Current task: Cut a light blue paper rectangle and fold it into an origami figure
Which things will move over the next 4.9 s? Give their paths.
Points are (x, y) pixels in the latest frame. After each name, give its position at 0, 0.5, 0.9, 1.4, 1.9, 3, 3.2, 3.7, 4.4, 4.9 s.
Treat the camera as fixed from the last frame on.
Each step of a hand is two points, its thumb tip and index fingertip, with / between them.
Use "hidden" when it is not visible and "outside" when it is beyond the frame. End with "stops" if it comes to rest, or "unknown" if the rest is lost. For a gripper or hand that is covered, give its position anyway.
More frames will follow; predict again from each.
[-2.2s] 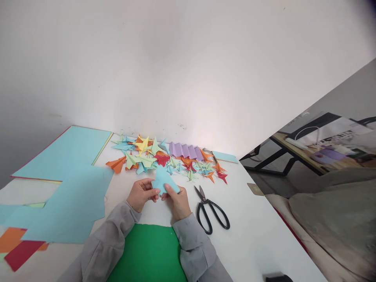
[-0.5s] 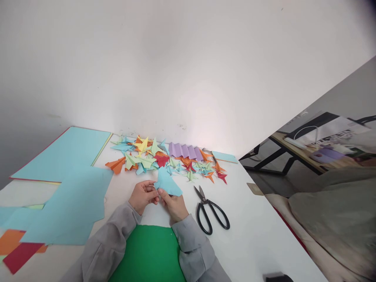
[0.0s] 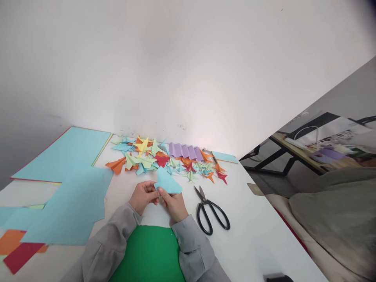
left hand: (165, 193)/(160, 187) (165, 192)/(161, 183) (166, 193)/(163, 189) (162, 186)/(160, 192) (164, 191)/(161, 193) (166, 193)/(162, 194) (162, 185)/(158, 192) (161, 185)/(154, 194) (163, 187)/(157, 196) (164, 186)/(159, 197)
right hand: (160, 187)/(164, 201) (163, 185)/(165, 200) (167, 183)/(167, 200) (162, 186)/(163, 200) (164, 185)/(166, 198) (164, 185)/(166, 200) (161, 186)/(164, 204) (157, 189)/(163, 205) (162, 186)/(166, 204) (165, 184)/(165, 194)

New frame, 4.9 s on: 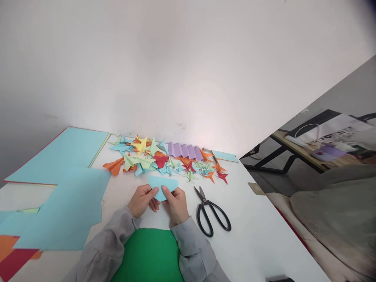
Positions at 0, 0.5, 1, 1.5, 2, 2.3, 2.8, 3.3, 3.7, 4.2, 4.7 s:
light blue folded paper: (162, 186) (161, 186) (160, 187) (160, 185) (161, 183) (168, 179) (168, 187) (161, 192) (157, 193) stops
left hand: (162, 188)/(157, 198) (162, 189)/(159, 193) (160, 189)/(158, 194) (158, 184)/(155, 193) (160, 186)/(155, 193) (150, 188)/(156, 181) (156, 190)/(158, 194) (157, 192)/(151, 188) (149, 190)/(150, 185) (153, 194)/(151, 186) (152, 194)/(149, 187)
right hand: (163, 186)/(164, 196) (162, 187)/(164, 197) (162, 188)/(164, 203) (162, 186)/(163, 195) (161, 186)/(164, 196) (166, 183)/(169, 192) (172, 183)/(167, 188) (159, 191)/(160, 187) (161, 193)/(159, 187) (167, 188)/(160, 184) (154, 195)/(158, 192)

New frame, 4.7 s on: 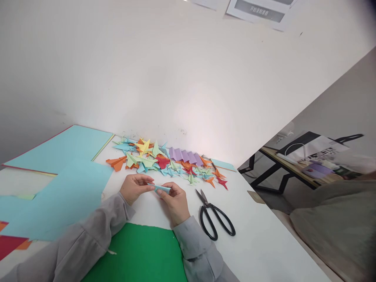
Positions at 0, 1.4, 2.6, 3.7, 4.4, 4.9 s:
left hand: (156, 188)/(153, 181) (155, 183)/(149, 180) (154, 179)/(153, 167) (159, 186)/(155, 184) (158, 189)/(159, 185) (159, 189)/(158, 193)
right hand: (158, 189)/(161, 188) (162, 184)/(159, 192) (166, 184)/(172, 178) (161, 185)/(161, 188) (168, 181)/(162, 188) (163, 184)/(161, 185)

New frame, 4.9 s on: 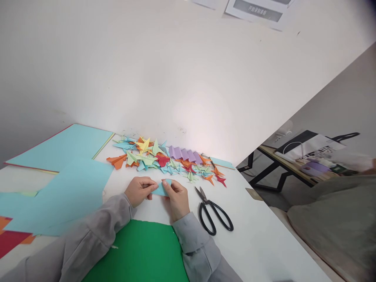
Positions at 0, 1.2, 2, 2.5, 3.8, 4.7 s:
left hand: (159, 185)/(159, 190) (161, 190)/(157, 195) (160, 186)/(154, 189) (158, 181)/(151, 188) (160, 187)/(157, 184) (159, 183)/(154, 175)
right hand: (164, 181)/(161, 182) (158, 186)/(159, 191) (161, 183)/(161, 183) (158, 185)/(159, 189) (158, 185)/(159, 183) (162, 183)/(161, 188)

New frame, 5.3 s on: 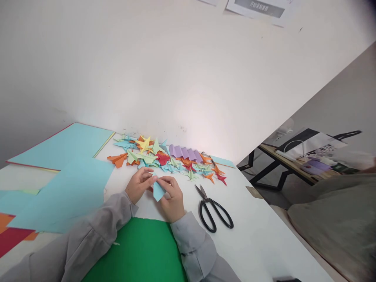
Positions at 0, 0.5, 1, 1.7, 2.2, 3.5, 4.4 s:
left hand: (158, 177)/(154, 173) (156, 177)/(153, 172) (159, 183)/(157, 178) (155, 181)/(156, 178) (157, 191)/(158, 180) (157, 182)/(157, 180) (158, 183)/(158, 181)
right hand: (158, 189)/(154, 179) (151, 199)/(148, 184) (162, 184)/(162, 175) (162, 186)/(158, 180) (163, 189)/(160, 181) (160, 183)/(163, 183) (158, 185)/(160, 185)

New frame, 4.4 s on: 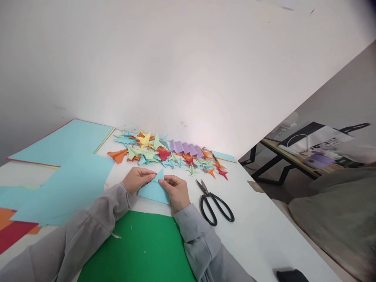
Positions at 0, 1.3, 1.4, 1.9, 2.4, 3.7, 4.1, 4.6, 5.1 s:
light blue folded paper: (156, 188) (157, 187) (157, 187) (155, 188) (155, 190) (156, 188) (156, 188) (157, 190) (157, 198)
left hand: (158, 177)/(158, 175) (158, 179)/(158, 174) (159, 178)/(158, 174) (159, 182)/(156, 175) (159, 183)/(156, 176) (159, 174)/(158, 171) (159, 178)/(158, 174) (160, 182)/(159, 176) (160, 191)/(162, 181)
right hand: (158, 180)/(160, 179) (161, 179)/(162, 178) (161, 179)/(162, 177) (159, 180)/(160, 178) (158, 180)/(163, 188) (161, 177)/(169, 188) stops

